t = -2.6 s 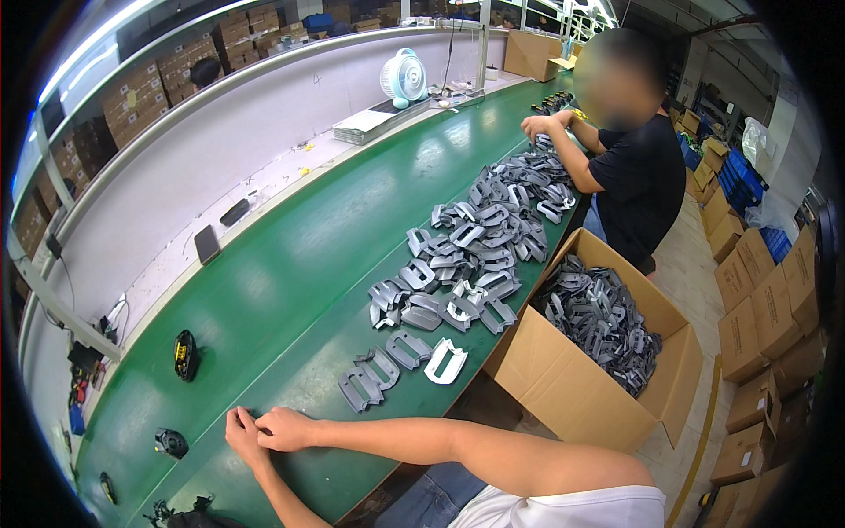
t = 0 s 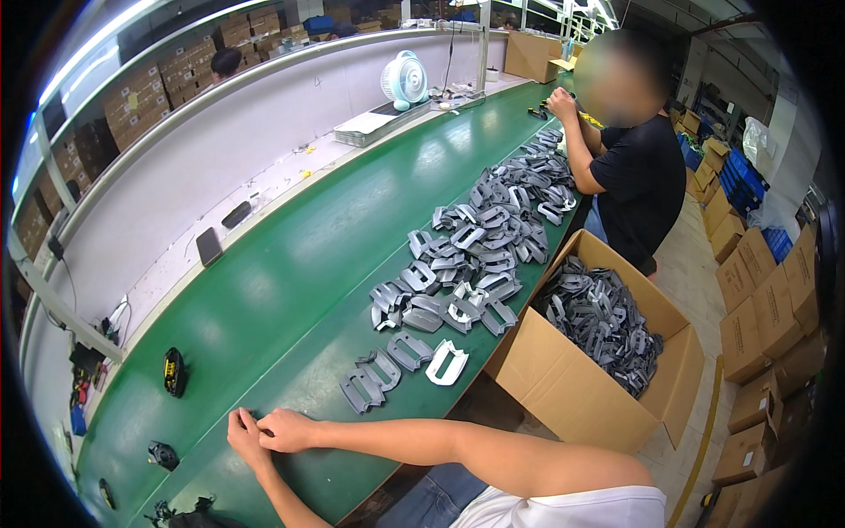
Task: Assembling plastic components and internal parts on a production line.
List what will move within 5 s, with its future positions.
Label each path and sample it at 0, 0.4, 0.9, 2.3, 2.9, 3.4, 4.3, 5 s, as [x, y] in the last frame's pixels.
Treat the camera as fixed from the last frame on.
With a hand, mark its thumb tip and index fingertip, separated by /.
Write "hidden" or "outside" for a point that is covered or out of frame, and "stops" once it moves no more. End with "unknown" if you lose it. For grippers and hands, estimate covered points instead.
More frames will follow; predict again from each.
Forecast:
left hand: [242, 409]/[248, 415] [242, 406]/[248, 412] [243, 406]/[249, 411] [244, 405]/[250, 409] [255, 392]/[257, 397] [253, 386]/[256, 389] [267, 390]/[268, 394] [246, 392]/[259, 409]
right hand: [264, 437]/[269, 436] [263, 434]/[269, 434] [265, 434]/[270, 432] [267, 433]/[271, 431] [276, 416]/[275, 417] [279, 407]/[280, 416] [290, 414]/[300, 418] [235, 386]/[253, 368]

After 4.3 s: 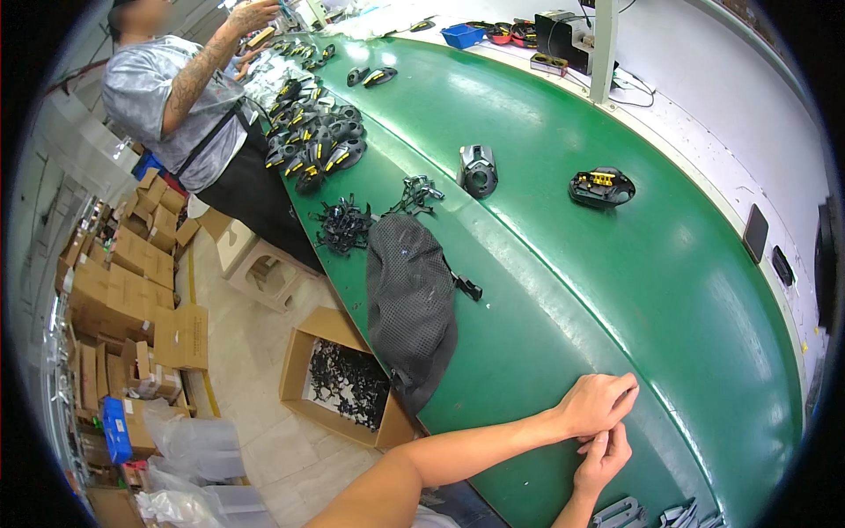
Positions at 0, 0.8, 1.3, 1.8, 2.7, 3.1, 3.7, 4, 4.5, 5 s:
left hand: [636, 392]/[629, 389] [634, 360]/[611, 370] [640, 372]/[608, 376] [628, 356]/[596, 360] [613, 326]/[585, 338] [626, 332]/[598, 342] [630, 326]/[602, 333] [626, 328]/[595, 334] [633, 343]/[612, 346] [646, 372]/[622, 370]
right hand: [606, 428]/[597, 430] [676, 522]/outside outside outside outside outside outside outside outside unknown

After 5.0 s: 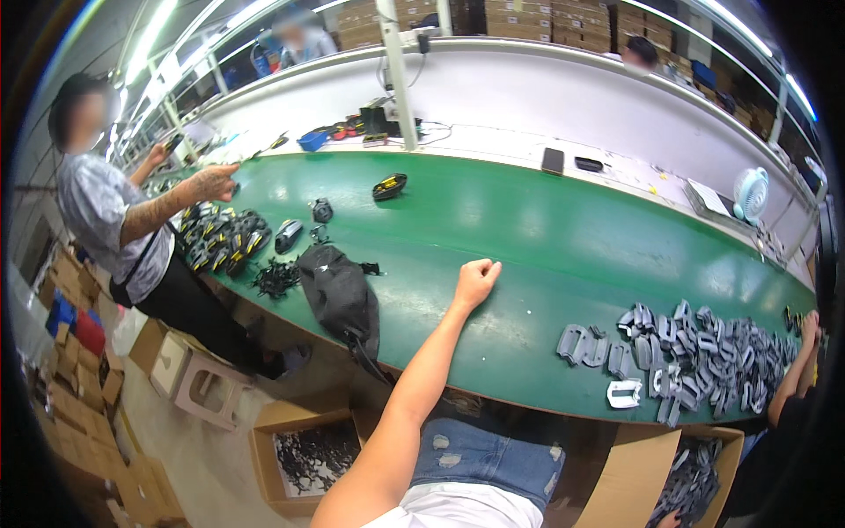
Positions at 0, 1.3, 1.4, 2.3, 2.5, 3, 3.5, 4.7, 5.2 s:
left hand: [506, 265]/[492, 277] [475, 252]/[459, 265] [474, 252]/[456, 265] [472, 263]/[456, 275] [486, 266]/[470, 276] [481, 259]/[464, 271] [478, 253]/[462, 269] [487, 258]/[467, 270] [495, 261]/[476, 272]

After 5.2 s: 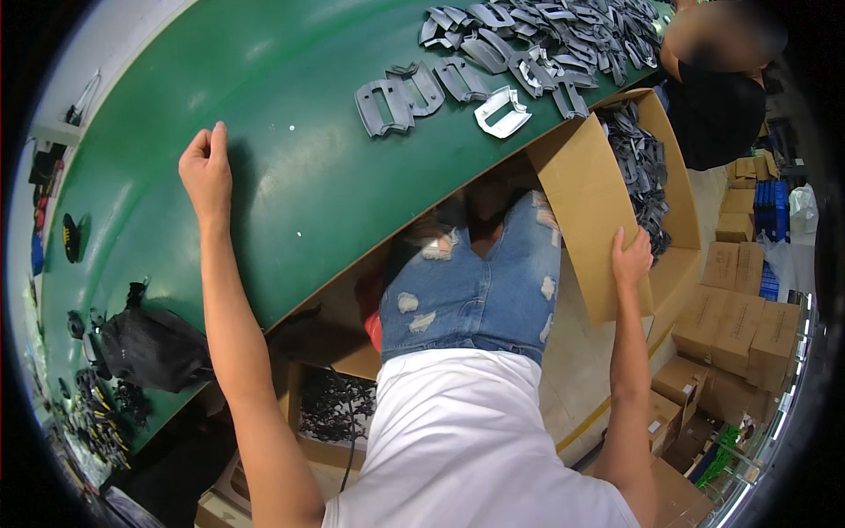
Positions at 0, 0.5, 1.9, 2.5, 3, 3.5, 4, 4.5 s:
left hand: [221, 124]/[216, 157] [210, 125]/[207, 156] [228, 100]/[219, 115] [225, 105]/[218, 123] [290, 149]/[278, 179] [501, 221]/[487, 227] [458, 262]/[450, 281] [453, 296]/[444, 292]
right hand: [623, 230]/[642, 226] [620, 229]/[637, 227] [624, 222]/[641, 223] [623, 220]/[639, 221] [616, 232]/[633, 228] [657, 144]/[665, 133] [707, 135]/[673, 121] unknown

